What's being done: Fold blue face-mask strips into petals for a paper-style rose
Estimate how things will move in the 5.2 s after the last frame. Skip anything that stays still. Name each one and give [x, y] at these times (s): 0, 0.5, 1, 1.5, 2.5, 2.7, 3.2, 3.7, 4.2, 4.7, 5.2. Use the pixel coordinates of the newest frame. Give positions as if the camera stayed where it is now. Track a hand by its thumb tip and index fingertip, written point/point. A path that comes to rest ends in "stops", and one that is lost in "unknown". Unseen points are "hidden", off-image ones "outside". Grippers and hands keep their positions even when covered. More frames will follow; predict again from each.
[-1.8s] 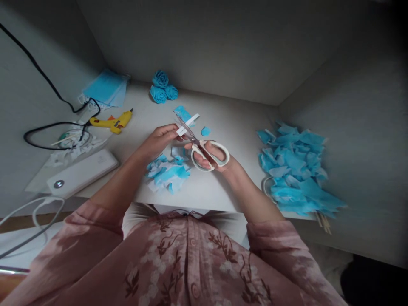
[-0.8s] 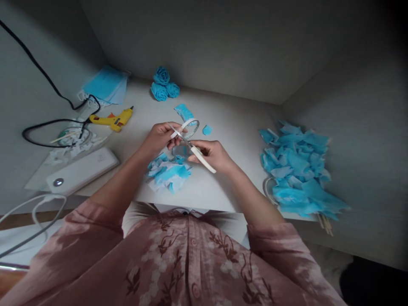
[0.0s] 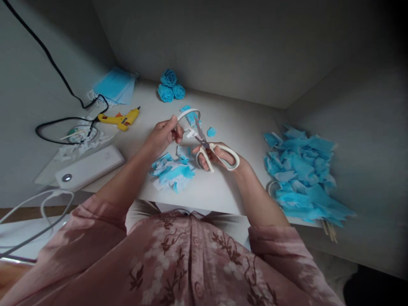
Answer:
white-handled scissors: [207, 146] [203, 148] [203, 146] [207, 146] [203, 149] [200, 154] [198, 156] [212, 139] [213, 140] [205, 147] [203, 149]
thin white tape roll: [189, 122] [195, 126] [196, 127] [197, 129] [186, 128] [183, 128] [182, 125] [176, 120] [178, 120] [184, 122] [186, 124]
left hand: [178, 108]/[179, 134] [182, 114]/[188, 137] [188, 121]/[189, 137] [184, 116]/[199, 139] unknown
right hand: [215, 146]/[196, 155] [210, 147]/[192, 155] [209, 143]/[191, 154] [210, 138]/[195, 154] [207, 152]/[193, 157] [200, 162]/[188, 162] [191, 168]/[185, 162] [221, 148]/[199, 143] [222, 138]/[197, 145] [213, 149]/[193, 156] [211, 149]/[193, 161]

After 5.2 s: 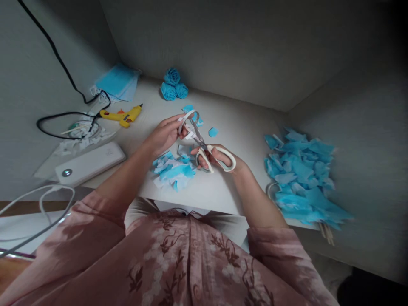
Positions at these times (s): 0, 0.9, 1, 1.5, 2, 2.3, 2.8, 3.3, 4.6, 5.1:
white-handled scissors: [205, 148] [205, 144] [205, 143] [204, 144] [205, 142] [205, 142] [206, 141] [206, 141] [210, 138] [210, 138]
thin white tape roll: [189, 122] [183, 111] [183, 111] [176, 112] [173, 118] [176, 122] [179, 124] [180, 126] [187, 132] [189, 133]
left hand: [186, 118]/[191, 120] [182, 115]/[188, 109] [182, 116]/[188, 109] [168, 101]/[178, 105] [162, 100]/[183, 120] [174, 108]/[191, 122] [178, 109]/[193, 123] [179, 110]/[194, 123] [187, 121]/[198, 128] [192, 122]/[202, 127]
right hand: [213, 149]/[195, 160] [206, 144]/[195, 148] [206, 143]/[196, 148] [203, 144]/[193, 147] [204, 143]/[194, 145] [204, 142]/[194, 146] [205, 140]/[196, 145] [204, 140]/[195, 144] [211, 135]/[197, 139] [209, 134]/[198, 137]

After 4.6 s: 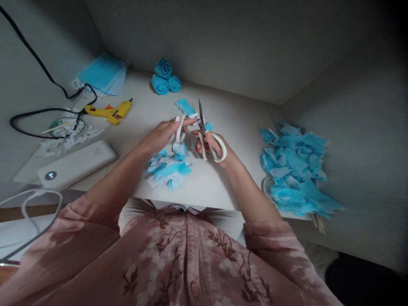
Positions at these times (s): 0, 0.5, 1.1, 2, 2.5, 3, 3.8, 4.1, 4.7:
white-handled scissors: [205, 134] [204, 134] [207, 142] [207, 145] [206, 147] [204, 149] [185, 184] [241, 142] [265, 162]
thin white tape roll: [181, 128] [182, 129] [178, 118] [184, 140] [196, 129] [192, 133] [181, 126] [181, 109] [226, 113]
left hand: [180, 116]/[192, 123] [185, 117]/[196, 123] [175, 111]/[182, 127] [186, 128]/[186, 140] [179, 127]/[195, 131] [170, 100]/[188, 128] [182, 117]/[179, 125] [180, 105]/[179, 117] [221, 120]/[227, 120]
right hand: [205, 131]/[192, 135] [204, 130]/[192, 133] [222, 136]/[194, 152] [211, 140]/[192, 154] [210, 141]/[192, 157] [210, 144]/[193, 159] [171, 185]/[175, 181] [226, 153]/[224, 140] [265, 159]/[252, 152]

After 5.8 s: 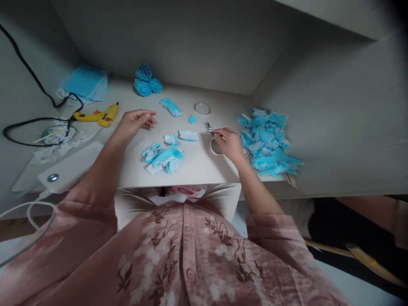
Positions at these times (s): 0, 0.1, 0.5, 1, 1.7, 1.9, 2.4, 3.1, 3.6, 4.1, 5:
blue and white face-mask strip: [188, 135] [188, 135] [188, 134] [179, 127] [172, 116] [174, 118] [179, 127] [169, 113] [174, 116] [175, 116] [179, 121]
left hand: [153, 114]/[156, 116] [154, 117]/[156, 119] [158, 119]/[161, 122] [169, 114]/[175, 115] [173, 116]/[170, 114] [175, 119]/[173, 116] [177, 130]/[180, 118] [172, 115]/[170, 123] [176, 116]/[174, 129] [179, 127]/[177, 123] [178, 122]/[177, 112]
right hand: [216, 135]/[211, 132] [209, 137]/[204, 135] [191, 129]/[187, 131] [179, 120]/[182, 121] [197, 105]/[185, 115] [197, 108]/[185, 119] [184, 120]/[183, 117] [185, 124]/[181, 121] [184, 123]/[184, 125] [185, 122]/[185, 125] [179, 127]/[178, 115]

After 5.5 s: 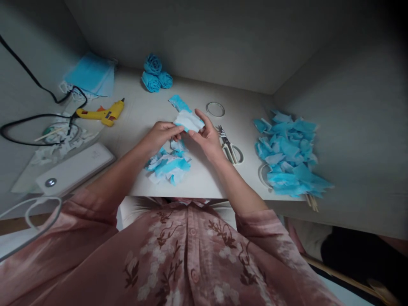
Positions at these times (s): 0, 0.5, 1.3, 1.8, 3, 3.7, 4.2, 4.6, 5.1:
blue and white face-mask strip: [189, 122] [181, 123] [186, 124] [185, 123] [188, 129] [191, 131] [190, 137] [190, 134] [191, 140]
left hand: [186, 128]/[181, 136] [182, 126]/[176, 132] [183, 130]/[179, 135] [182, 130]/[179, 138] [186, 137]/[181, 138] [187, 134]/[184, 140] [187, 135]/[182, 142] [187, 136]/[181, 142] [187, 139]/[184, 144]
right hand: [190, 129]/[194, 109] [184, 139]/[178, 124] [187, 136]/[186, 137] [190, 130]/[191, 130] [188, 133]/[186, 115] [188, 129]/[188, 122] [189, 132]/[190, 132] [194, 129]/[188, 121] [188, 130]/[190, 133]

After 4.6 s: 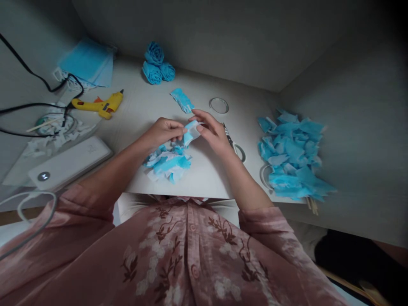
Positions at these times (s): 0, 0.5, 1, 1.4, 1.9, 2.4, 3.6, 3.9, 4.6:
left hand: [188, 132]/[182, 139] [188, 136]/[185, 140] [189, 131]/[184, 136] [188, 127]/[184, 132] [184, 123]/[182, 128] [187, 123]/[185, 128] [189, 128]/[181, 136] [190, 129]/[182, 137] [193, 131]/[182, 136]
right hand: [196, 126]/[190, 116] [190, 126]/[191, 129] [196, 128]/[189, 127] [196, 129]/[187, 129] [199, 123]/[191, 110] [185, 128]/[192, 133] [188, 129]/[188, 124] [189, 127]/[191, 127] [190, 125]/[195, 130]

